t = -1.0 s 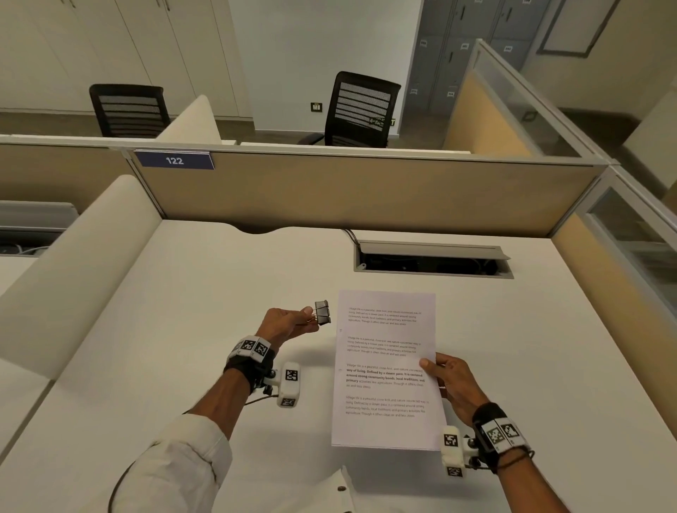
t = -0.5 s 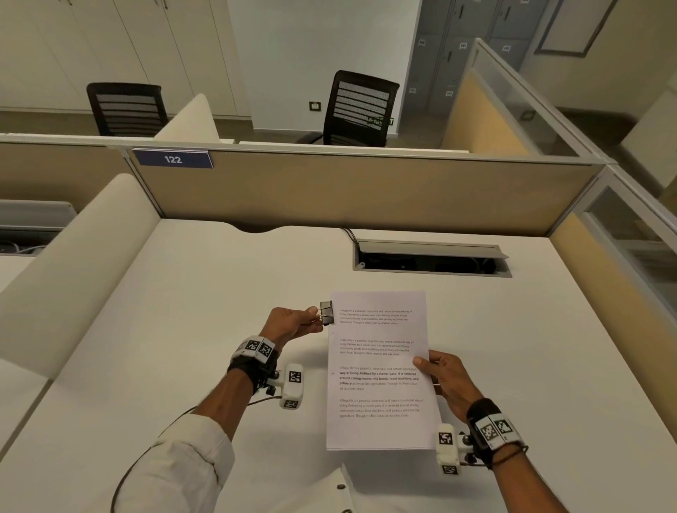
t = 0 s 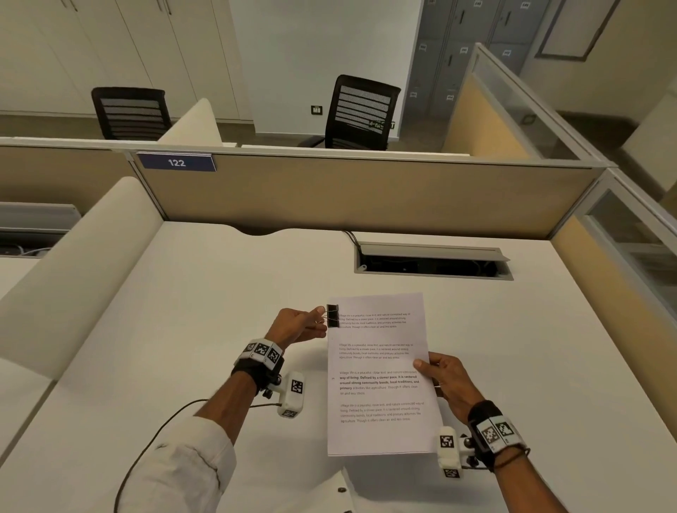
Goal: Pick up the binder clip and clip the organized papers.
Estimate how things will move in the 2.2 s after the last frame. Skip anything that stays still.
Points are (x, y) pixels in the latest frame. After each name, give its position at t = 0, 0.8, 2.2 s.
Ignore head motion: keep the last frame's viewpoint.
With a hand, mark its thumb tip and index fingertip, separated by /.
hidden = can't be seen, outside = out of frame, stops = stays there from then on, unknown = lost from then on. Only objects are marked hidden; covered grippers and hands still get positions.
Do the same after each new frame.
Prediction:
black binder clip: (332, 315) (295, 273) (292, 246)
stack of printed papers: (380, 373) (331, 321) (318, 281)
left hand: (323, 305)/(322, 323) (296, 317)/(296, 293) (292, 281)/(286, 273)
right hand: (415, 362)/(409, 359) (366, 323)/(363, 314) (349, 296)/(353, 288)

